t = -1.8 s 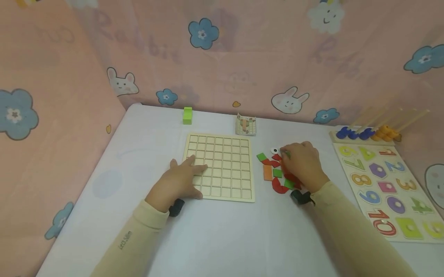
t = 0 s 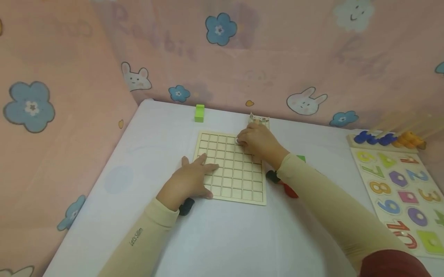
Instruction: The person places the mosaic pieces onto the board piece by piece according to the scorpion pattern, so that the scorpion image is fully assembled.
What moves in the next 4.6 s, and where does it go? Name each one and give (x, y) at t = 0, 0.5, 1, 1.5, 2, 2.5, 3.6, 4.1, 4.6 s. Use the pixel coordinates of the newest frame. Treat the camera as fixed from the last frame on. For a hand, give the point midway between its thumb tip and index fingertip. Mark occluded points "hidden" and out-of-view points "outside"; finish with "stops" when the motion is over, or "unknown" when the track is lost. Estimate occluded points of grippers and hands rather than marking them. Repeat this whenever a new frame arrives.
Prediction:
white eye tile: hidden hidden (286, 152) (286, 153) (256, 145) (225, 137) stops
right hand: (246, 143) (248, 144) (280, 131) (290, 156) (286, 153) (230, 139) (232, 135) (285, 147) (295, 162)

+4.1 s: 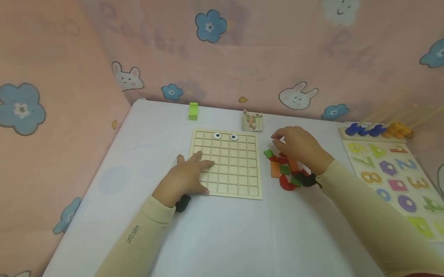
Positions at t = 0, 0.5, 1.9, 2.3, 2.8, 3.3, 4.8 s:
red quarter-circle tile: (283, 155) (283, 154) (280, 146) (235, 129) (206, 134) hidden (207, 135)
right hand: (278, 142) (289, 157) (283, 150) (240, 134) (213, 136) (215, 139) (277, 162)

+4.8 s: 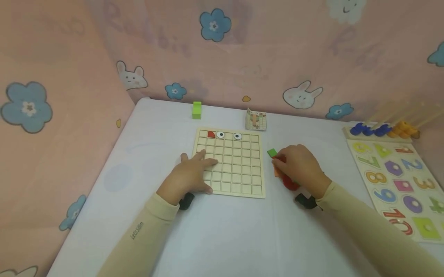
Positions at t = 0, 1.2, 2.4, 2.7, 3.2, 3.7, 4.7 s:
red quarter-circle tile: (277, 158) (266, 143) (202, 140) stops
green square tile: (272, 152) (272, 152) (272, 152) (272, 152) (271, 150) (270, 148) (224, 135)
right hand: (281, 162) (270, 148) (210, 144) (211, 142) (246, 138) (280, 151) (233, 141)

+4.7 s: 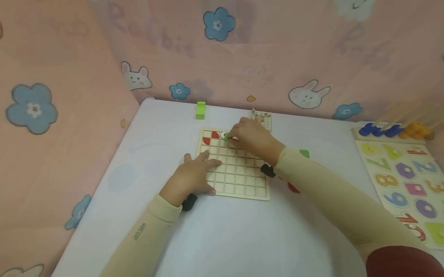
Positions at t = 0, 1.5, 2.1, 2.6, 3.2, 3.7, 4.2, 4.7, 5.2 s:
green square tile: (228, 136) (214, 142) stops
green square tile: (305, 153) hidden (303, 153) (304, 153) (257, 146) (249, 146) stops
right hand: (237, 141) (271, 139) (309, 158) (311, 157) (266, 149) (257, 149) (259, 147) (229, 147) (241, 138)

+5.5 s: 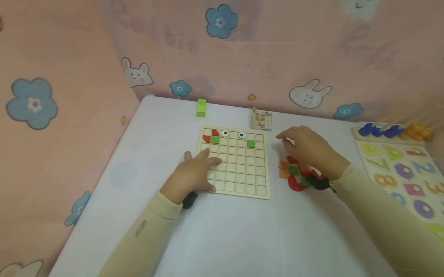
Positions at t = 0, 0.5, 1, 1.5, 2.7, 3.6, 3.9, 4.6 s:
orange square tile: hidden (302, 161) (302, 152) (242, 143) (233, 142) stops
orange square tile: (283, 165) (283, 165) (283, 165) (283, 165) (283, 165) (279, 156) (253, 151) (232, 149)
right hand: (284, 142) (307, 161) (307, 154) (251, 145) (282, 147) (285, 161) (260, 154) (239, 154)

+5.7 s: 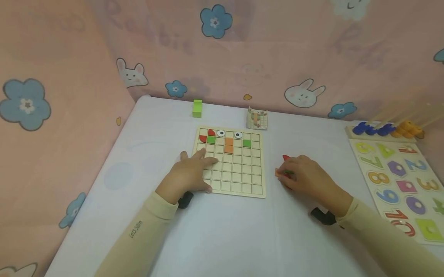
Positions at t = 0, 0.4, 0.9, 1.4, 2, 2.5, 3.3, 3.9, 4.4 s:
orange square tile: (278, 172) (278, 172) (235, 159) (227, 158) stops
orange square tile: (299, 167) (299, 167) (299, 167) (299, 167) (298, 166) (298, 165) (262, 160) (226, 166) (226, 165)
right hand: (284, 175) (283, 175) (243, 164) (235, 163) (283, 159) (302, 164) (269, 163) (235, 171) (235, 170)

